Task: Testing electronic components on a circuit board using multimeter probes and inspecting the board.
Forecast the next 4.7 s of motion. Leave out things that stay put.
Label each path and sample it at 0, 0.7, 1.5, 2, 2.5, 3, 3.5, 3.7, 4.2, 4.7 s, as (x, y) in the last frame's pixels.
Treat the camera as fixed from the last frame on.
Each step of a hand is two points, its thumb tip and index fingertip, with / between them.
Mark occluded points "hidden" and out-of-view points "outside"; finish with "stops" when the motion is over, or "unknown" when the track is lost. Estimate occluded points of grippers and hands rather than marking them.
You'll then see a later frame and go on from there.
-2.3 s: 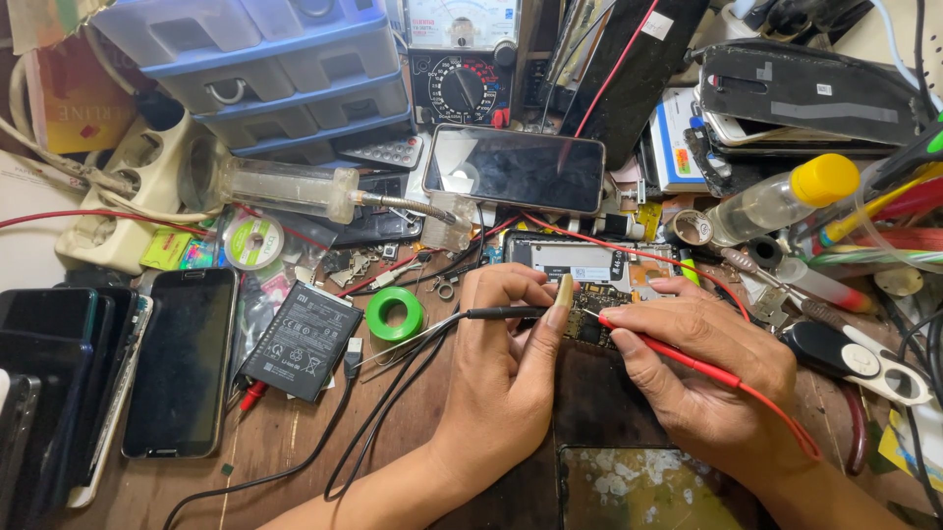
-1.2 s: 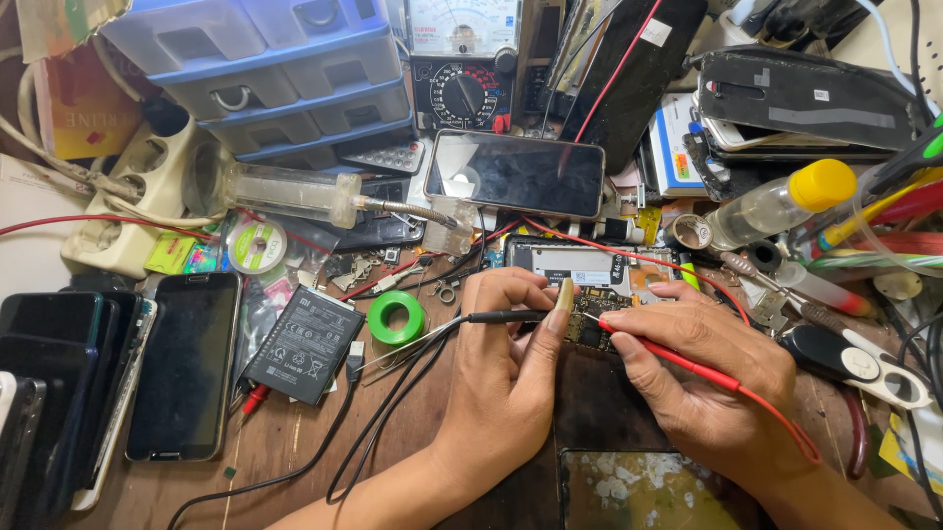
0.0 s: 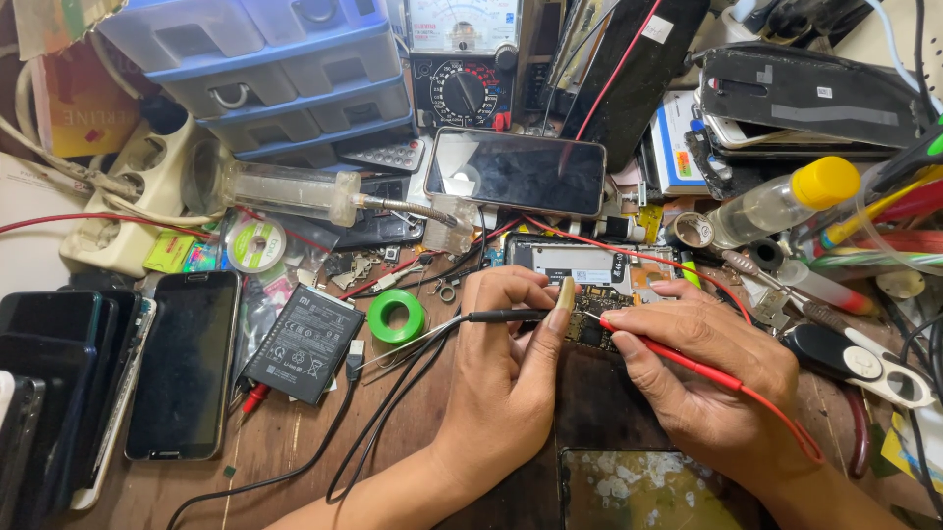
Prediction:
red multimeter probe: (669, 353) (671, 353) (670, 353) (670, 353) (669, 352) (669, 353) (683, 353) (705, 340) (708, 341) (705, 332)
black multimeter probe: (508, 315) (508, 314) (508, 315) (508, 315) (508, 316) (509, 316) (506, 312) (501, 308) (494, 305) (490, 301)
left hand: (560, 304)/(547, 311) (559, 307)/(547, 313) (561, 307)/(548, 313) (561, 307)/(548, 313) (560, 308)/(548, 314) (560, 308)/(548, 314) (558, 304)/(546, 308) (551, 300)/(541, 307) (545, 298)/(535, 298) (537, 297)/(527, 294)
right hand: (622, 339)/(613, 321) (626, 337)/(617, 319) (624, 341)/(615, 320) (624, 338)/(614, 320) (624, 338)/(614, 320) (622, 339)/(612, 320) (636, 338)/(626, 313) (660, 321)/(645, 303) stops

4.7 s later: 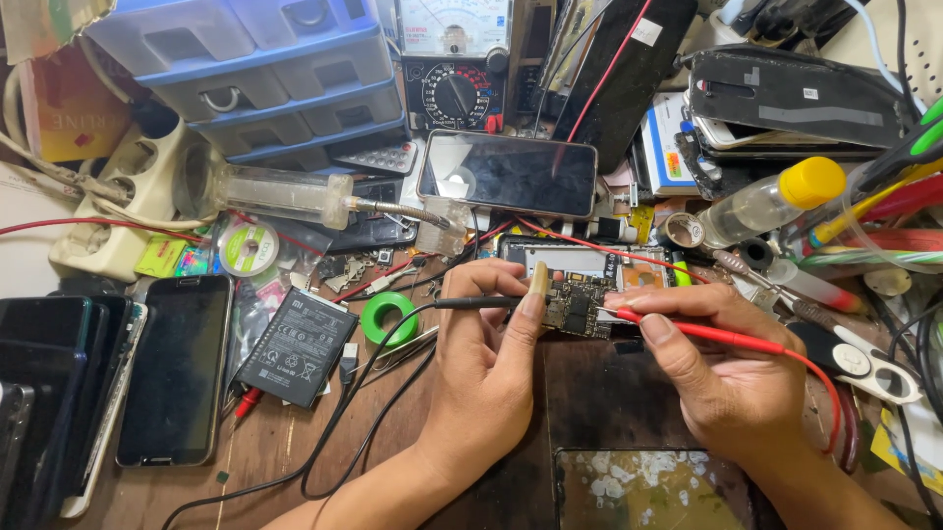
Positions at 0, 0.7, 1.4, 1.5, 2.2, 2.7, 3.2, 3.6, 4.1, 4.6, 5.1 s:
red multimeter probe: (695, 330) (700, 337) (688, 341) (687, 342) (683, 341) (681, 342) stops
right hand: (649, 317)/(633, 308) (649, 324)/(637, 315) (640, 327)/(626, 313) (638, 327)/(624, 311) (634, 325)/(621, 312) (632, 328)/(619, 314) (633, 326)/(619, 313) (635, 333)/(621, 322) (630, 337)/(617, 326) stops

